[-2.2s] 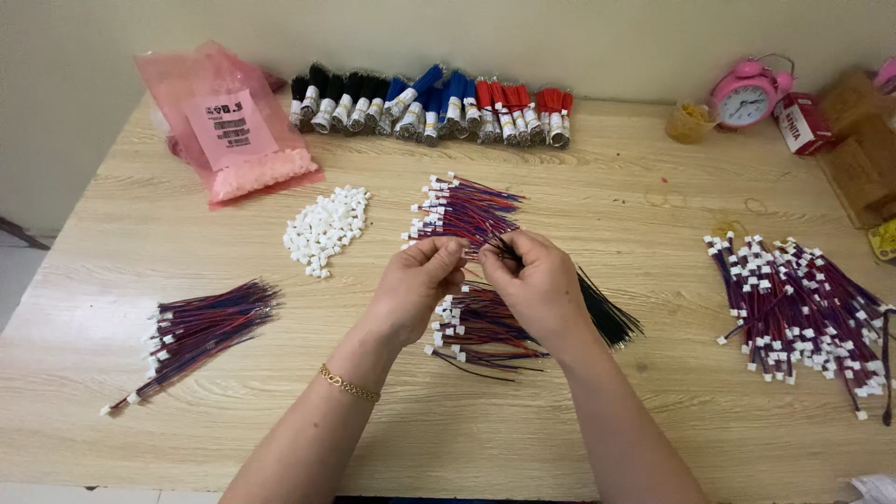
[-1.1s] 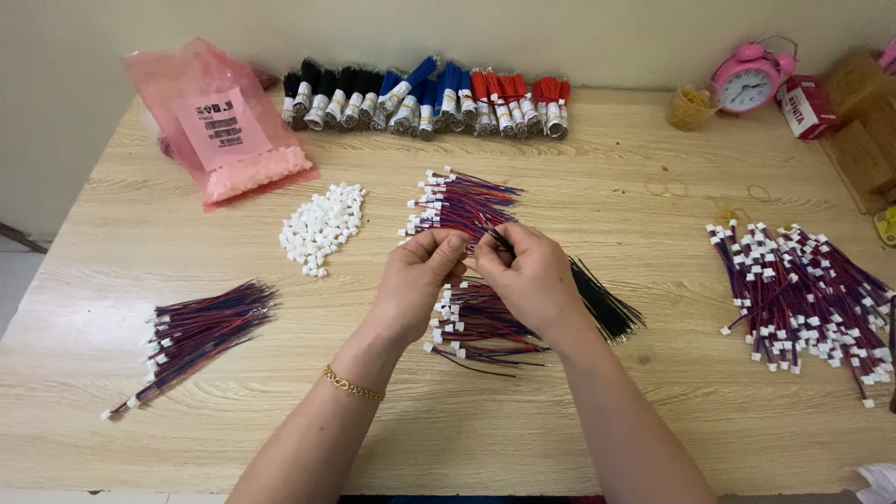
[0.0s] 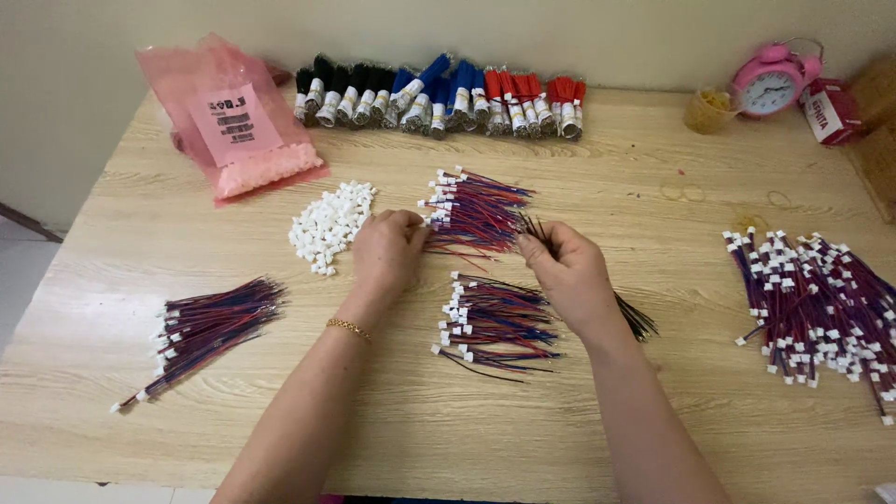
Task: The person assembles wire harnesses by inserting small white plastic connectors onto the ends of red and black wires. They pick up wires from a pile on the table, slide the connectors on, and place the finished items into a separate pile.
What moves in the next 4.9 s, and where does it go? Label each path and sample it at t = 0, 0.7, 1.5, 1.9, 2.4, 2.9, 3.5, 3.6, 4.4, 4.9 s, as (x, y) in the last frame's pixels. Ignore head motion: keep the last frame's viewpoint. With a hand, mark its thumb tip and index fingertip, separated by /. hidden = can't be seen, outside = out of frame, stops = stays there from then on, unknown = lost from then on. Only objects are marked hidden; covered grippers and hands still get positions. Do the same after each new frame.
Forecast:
bunch of black wires: (543, 241) (528, 245) (525, 247) (522, 247) (519, 248) (511, 252) (540, 226) (537, 236) (526, 243) (523, 249)
wire harness with white connector: (445, 241) (480, 230) (485, 244) (482, 244) (483, 245) (485, 251) hidden hidden hidden hidden
wire harness with white connector: hidden hidden hidden hidden hidden hidden hidden (454, 237) (474, 217) (488, 245)
left hand: (425, 232)/(418, 223) (468, 227)/(483, 218) (469, 241)/(478, 231) (470, 244)/(478, 231) (470, 246)/(477, 235) (478, 251)/(483, 242) (431, 232)/(428, 223) (437, 232)/(431, 223) (442, 220)/(448, 208) (483, 239)/(482, 233)
right hand: (522, 239)/(521, 244) (504, 239)/(499, 242) (499, 250)/(499, 253) (498, 247)/(493, 253) (495, 249)/(497, 253) (496, 251)/(499, 252) (537, 221)/(523, 240) (522, 230)/(518, 242) (503, 237)/(499, 246) (501, 245)/(491, 248)

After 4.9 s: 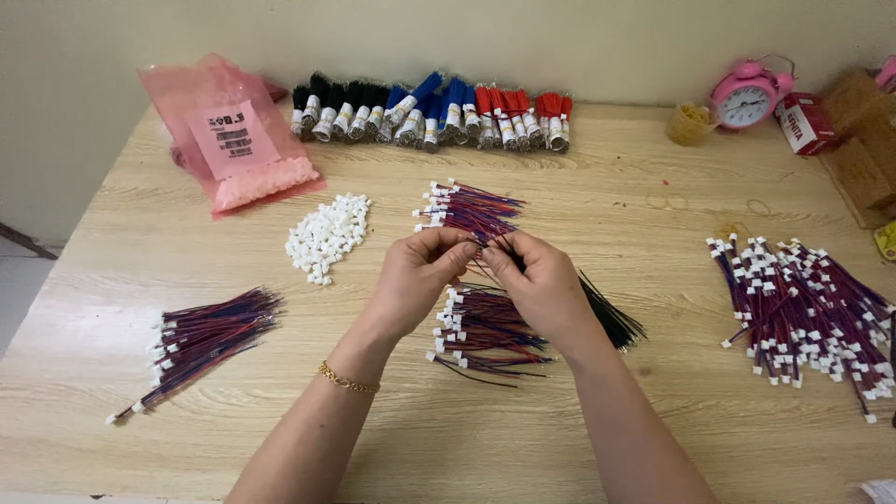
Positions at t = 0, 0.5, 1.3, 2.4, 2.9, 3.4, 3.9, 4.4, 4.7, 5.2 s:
bunch of black wires: (512, 255) (518, 250) (510, 255) (572, 230) (522, 248) (508, 250) (514, 258) stops
wire harness with white connector: (479, 252) (476, 247) (475, 249) (488, 293) hidden hidden hidden hidden hidden hidden
wire harness with white connector: hidden hidden hidden hidden (445, 233) (469, 230) (478, 251) stops
left hand: (474, 247)/(473, 241) (468, 251)/(470, 234) (462, 252)/(466, 228) (465, 300)/(479, 284) (424, 232)/(421, 224) (449, 237)/(457, 225) (469, 253)/(475, 245) stops
right hand: (491, 251)/(482, 255) (490, 251)/(489, 251) (489, 249)/(491, 253) (558, 223)/(544, 231) (508, 244)/(500, 258) (490, 244)/(486, 254) (488, 256)/(485, 257) (486, 259)/(489, 258) stops

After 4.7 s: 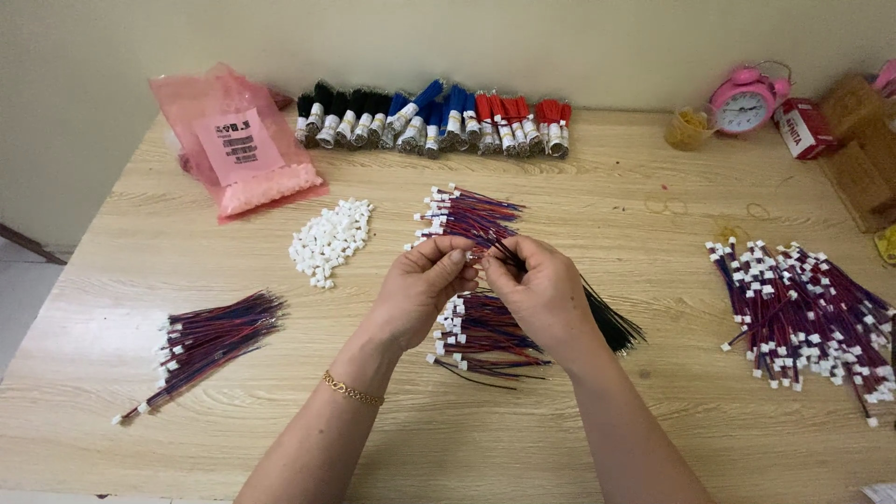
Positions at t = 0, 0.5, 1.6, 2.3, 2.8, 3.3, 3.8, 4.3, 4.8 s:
bunch of black wires: (511, 259) (514, 256) (518, 259) (520, 241) (497, 252) (502, 259) (506, 259) stops
wire harness with white connector: (476, 256) (476, 256) (488, 289) hidden hidden hidden hidden hidden hidden
wire harness with white connector: hidden hidden hidden (447, 221) (472, 240) (477, 254) stops
left hand: (461, 254)/(470, 247) (462, 253)/(469, 244) (470, 284)/(475, 277) (426, 221)/(427, 210) (455, 242)/(463, 234) (468, 252)/(469, 248) (468, 257)/(473, 255) (460, 256)/(468, 247) (467, 260)/(475, 247)
right hand: (487, 259)/(490, 261) (488, 257)/(490, 264) (506, 262)/(502, 271) (513, 242)/(507, 248) (486, 248)/(484, 252) (483, 254)/(477, 262) (484, 260)/(482, 261) (486, 262)/(489, 260) (485, 265)/(490, 263)

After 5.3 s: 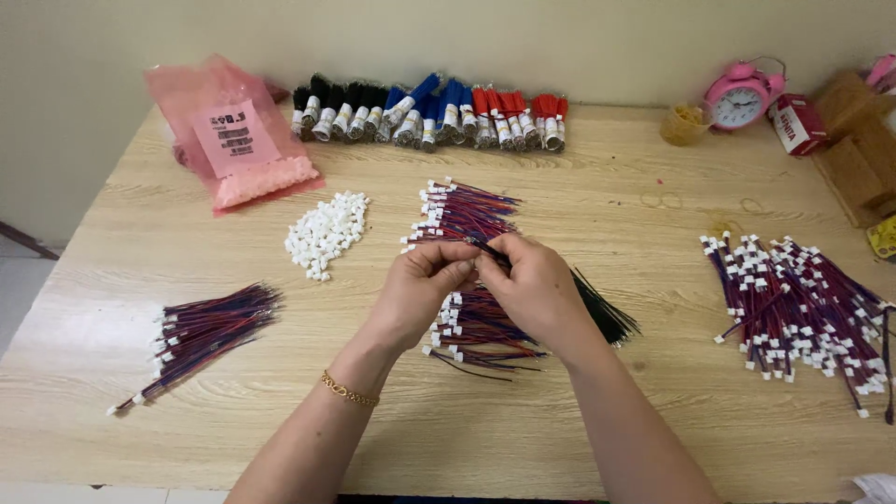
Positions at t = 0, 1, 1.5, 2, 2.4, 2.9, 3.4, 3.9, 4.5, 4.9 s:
bunch of black wires: (497, 256) (519, 247) (509, 247) (498, 252) (507, 262) (507, 275) (485, 260) (484, 270) (487, 242) (489, 239)
wire harness with white connector: hidden hidden (444, 233) (455, 218) (468, 253) (468, 268) (447, 257) (449, 260) (457, 243) (463, 241)
left hand: (467, 263)/(475, 252) (419, 229)/(416, 227) (420, 224)/(412, 220) (426, 224)/(432, 213) (458, 251)/(460, 244) (454, 264)/(463, 257) (428, 258)/(440, 246) (431, 257)/(442, 244) (443, 245)/(451, 235) (451, 241)/(456, 231)
right hand: (480, 261)/(482, 261) (503, 242)/(500, 248) (492, 248)/(490, 249) (476, 248)/(472, 247) (481, 264)/(479, 257) (481, 277)/(480, 275) (458, 265)/(459, 268) (454, 270)/(457, 272) (465, 243)/(465, 248) (475, 235)/(476, 239)

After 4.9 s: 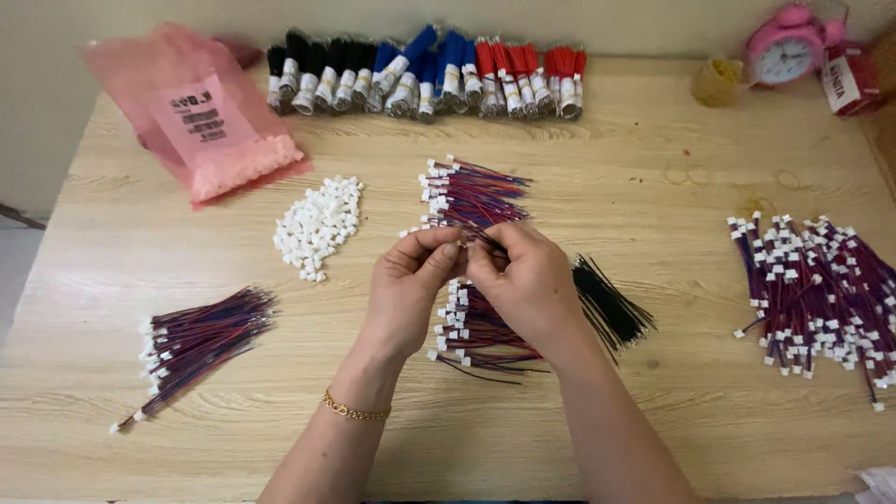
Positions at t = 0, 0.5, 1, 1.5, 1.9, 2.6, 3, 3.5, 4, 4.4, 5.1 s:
bunch of black wires: (494, 248) (495, 244) (487, 275) (531, 231) (501, 229) (487, 232) (491, 233) (483, 232) (479, 235) (486, 235) (592, 213)
wire harness with white connector: (465, 245) (468, 247) (471, 272) hidden hidden hidden hidden hidden hidden hidden hidden
wire harness with white connector: hidden hidden hidden (443, 219) (442, 207) (452, 226) (453, 230) (448, 228) (451, 233) (460, 240) (469, 251)
left hand: (452, 244)/(457, 232) (463, 246)/(467, 237) (404, 230)/(402, 218) (428, 220)/(423, 214) (405, 209)/(410, 196) (440, 224)/(444, 223) (434, 231)/(443, 219) (432, 229)/(441, 218) (441, 238)/(448, 230) (448, 237)/(456, 229) (446, 257)/(452, 247)
right hand: (479, 244)/(480, 247) (473, 247)/(472, 248) (483, 282)/(487, 286) (523, 231)/(520, 239) (481, 225)/(481, 226) (468, 224)/(465, 230) (468, 231)/(467, 230) (461, 234)/(462, 235) (461, 235)/(467, 231) (466, 240)/(466, 239) (573, 200)/(570, 196)

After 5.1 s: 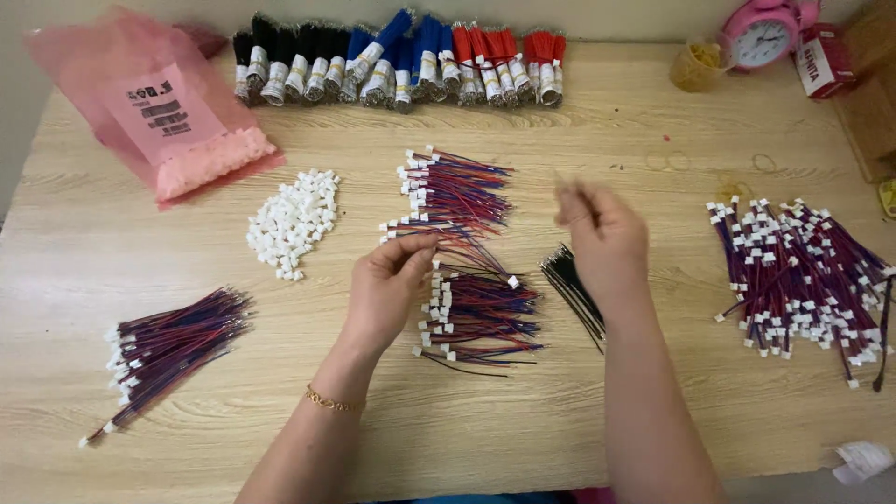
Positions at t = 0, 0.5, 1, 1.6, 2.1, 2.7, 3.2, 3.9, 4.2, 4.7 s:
bunch of black wires: (581, 206) (525, 256) (572, 228) (557, 215) (511, 228) (498, 240) (491, 243) (493, 244) (488, 249) (525, 250)
wire harness with white connector: (455, 246) (438, 229) (483, 274) (490, 284) hidden hidden hidden hidden hidden hidden
wire harness with white connector: hidden (482, 249) (512, 237) (493, 241) (466, 229) (447, 247) (443, 239) (452, 242) (459, 244) (491, 291)
left hand: (431, 254)/(437, 242) (404, 238)/(407, 224) (449, 281)/(457, 276) (456, 307)/(437, 306) (458, 259)/(468, 215) (433, 237)/(433, 216) (434, 244)/(433, 226) (444, 250)/(445, 233) (454, 253)/(455, 236) (458, 311)/(463, 300)
right hand: (561, 193)/(559, 189) (513, 277)/(527, 268) (546, 240)/(554, 222) (529, 227)/(527, 209) (479, 237)/(474, 213) (466, 242)/(463, 240) (460, 242)/(460, 247) (467, 239)/(473, 250) (464, 241)/(466, 255) (510, 265)/(525, 265)

